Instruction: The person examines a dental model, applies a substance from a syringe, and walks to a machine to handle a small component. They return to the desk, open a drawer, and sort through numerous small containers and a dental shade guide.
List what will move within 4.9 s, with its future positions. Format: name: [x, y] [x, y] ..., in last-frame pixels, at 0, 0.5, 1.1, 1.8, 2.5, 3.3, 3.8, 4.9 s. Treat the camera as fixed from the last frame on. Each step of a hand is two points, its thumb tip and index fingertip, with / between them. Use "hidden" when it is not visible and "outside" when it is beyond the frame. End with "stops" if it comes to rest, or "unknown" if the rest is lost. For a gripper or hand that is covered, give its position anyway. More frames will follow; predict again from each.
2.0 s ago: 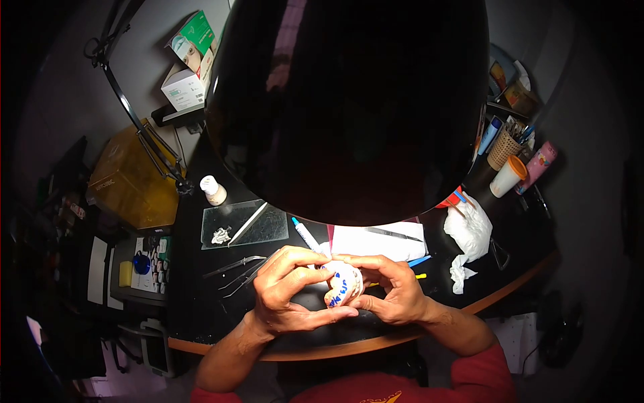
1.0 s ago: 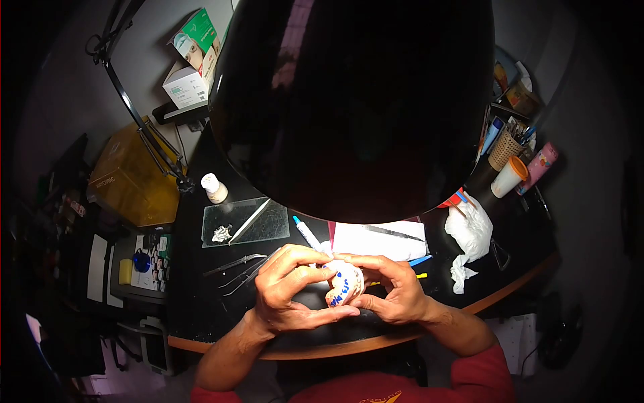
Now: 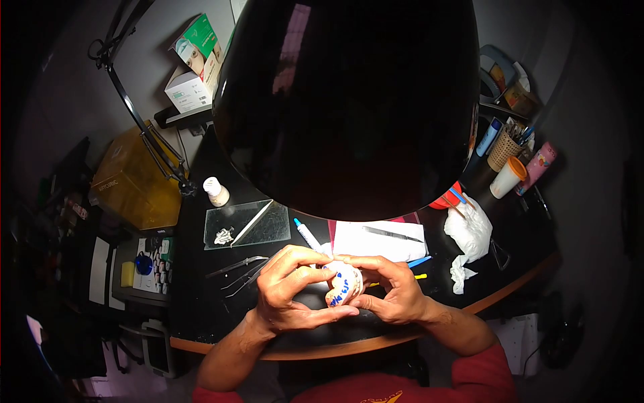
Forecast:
white dental model with blue writing: [343, 284] [343, 284] [344, 286] [345, 287] [346, 287] [348, 275] stops
right hand: [350, 304]/[344, 260] [350, 304]/[344, 261] [352, 306]/[344, 260] [353, 311]/[345, 262] [354, 312]/[348, 263] [354, 300]/[354, 252] stops

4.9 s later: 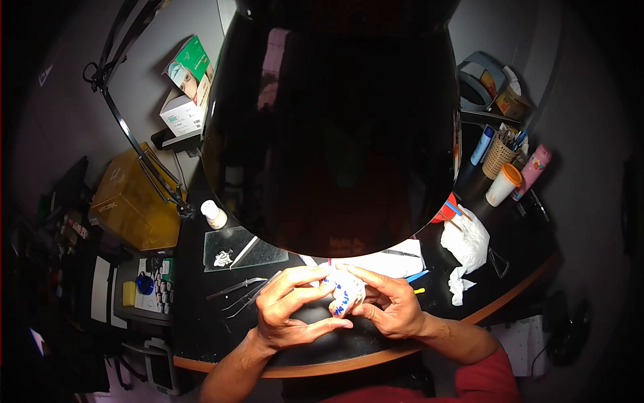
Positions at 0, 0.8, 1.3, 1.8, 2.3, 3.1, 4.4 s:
left hand: [349, 323]/[331, 288] [350, 326]/[332, 286] [349, 324]/[332, 289] [348, 315]/[338, 294] [342, 305]/[333, 273] [346, 308]/[338, 276] [338, 313]/[341, 289]
right hand: [352, 313]/[346, 270] [355, 316]/[347, 270] [354, 315]/[346, 270] [354, 314]/[347, 270] [349, 307]/[362, 255] [349, 309]/[355, 267] [353, 306]/[363, 264]

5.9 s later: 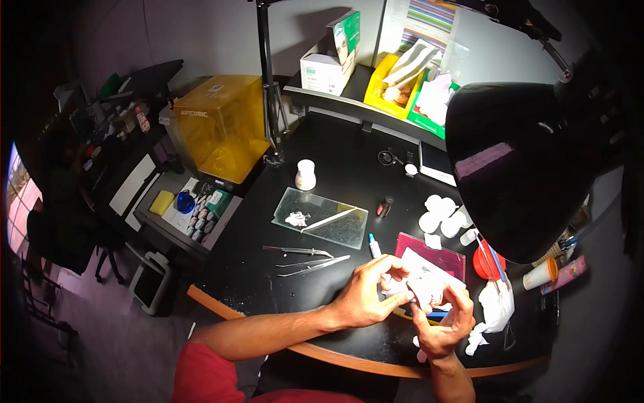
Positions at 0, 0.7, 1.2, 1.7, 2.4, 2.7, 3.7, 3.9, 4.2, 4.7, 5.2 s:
white dental model with blue writing: [423, 291] [424, 295] [421, 296] [420, 294] [410, 293] [403, 288] [403, 292] [400, 290] [395, 294] [390, 286] [379, 282]
left hand: [409, 295]/[408, 272] [412, 297]/[416, 273] [411, 297]/[418, 276] [409, 295]/[420, 271] [403, 287]/[411, 264] [402, 282]/[409, 261] [402, 293]/[408, 264] [400, 290]/[408, 264] [395, 285]/[404, 269] [393, 275]/[400, 264] [390, 266]/[402, 264]
right hand: [412, 309]/[447, 286] [411, 308]/[444, 285] [407, 313]/[438, 288] [416, 320]/[439, 289] [414, 315]/[432, 289] [410, 318]/[427, 292] [411, 309]/[423, 291] [409, 308]/[420, 292] [406, 306]/[415, 292] [400, 311]/[404, 301] [415, 362]/[419, 368]

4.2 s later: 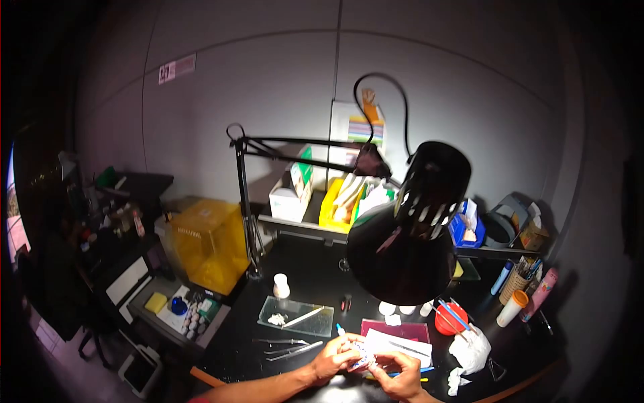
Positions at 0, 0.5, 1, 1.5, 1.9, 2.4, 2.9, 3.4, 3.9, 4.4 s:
white dental model with blue writing: [360, 360] [355, 355] [346, 353] [343, 344] [340, 345] [342, 344] [343, 341] [349, 339] [347, 339] [339, 344]
left hand: [358, 353]/[365, 341] [356, 347]/[362, 340] [351, 340]/[362, 338] [348, 334]/[347, 342] [343, 331]/[339, 342] [348, 335]/[345, 345] [348, 332]/[350, 338] [349, 334]/[352, 341] [347, 332]/[351, 341] [337, 330]/[349, 332]
right hand: [371, 366]/[375, 355] [366, 370]/[367, 362] [376, 394]/[378, 396] outside outside outside outside [355, 353]/[355, 341] [355, 362]/[356, 354] outside

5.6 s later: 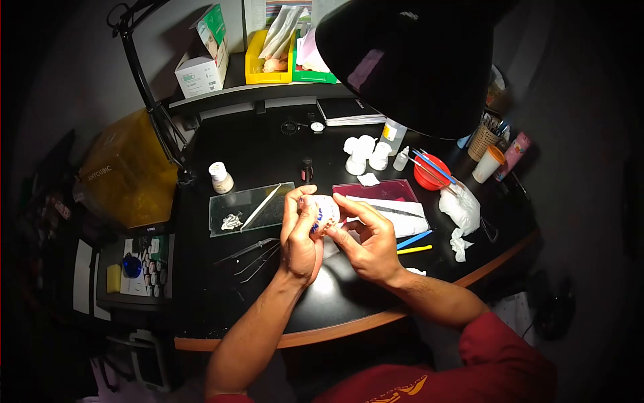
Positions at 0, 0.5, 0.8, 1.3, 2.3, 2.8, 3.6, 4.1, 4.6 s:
white dental model with blue writing: [322, 216] [344, 218] [342, 220] [342, 219] [341, 219] [349, 218] [349, 223] stops
left hand: [305, 201]/[311, 190] [320, 205]/[347, 198] [320, 208]/[343, 199] [320, 209]/[341, 195] [318, 210]/[336, 197] [351, 225]/[348, 202] [352, 225]/[350, 207] stops
right hand: [327, 231]/[333, 197] [336, 235]/[351, 200] [337, 236]/[350, 206] [338, 237]/[347, 219] [339, 238]/[352, 211] [356, 233]/[371, 196] [358, 234]/[364, 205] stops

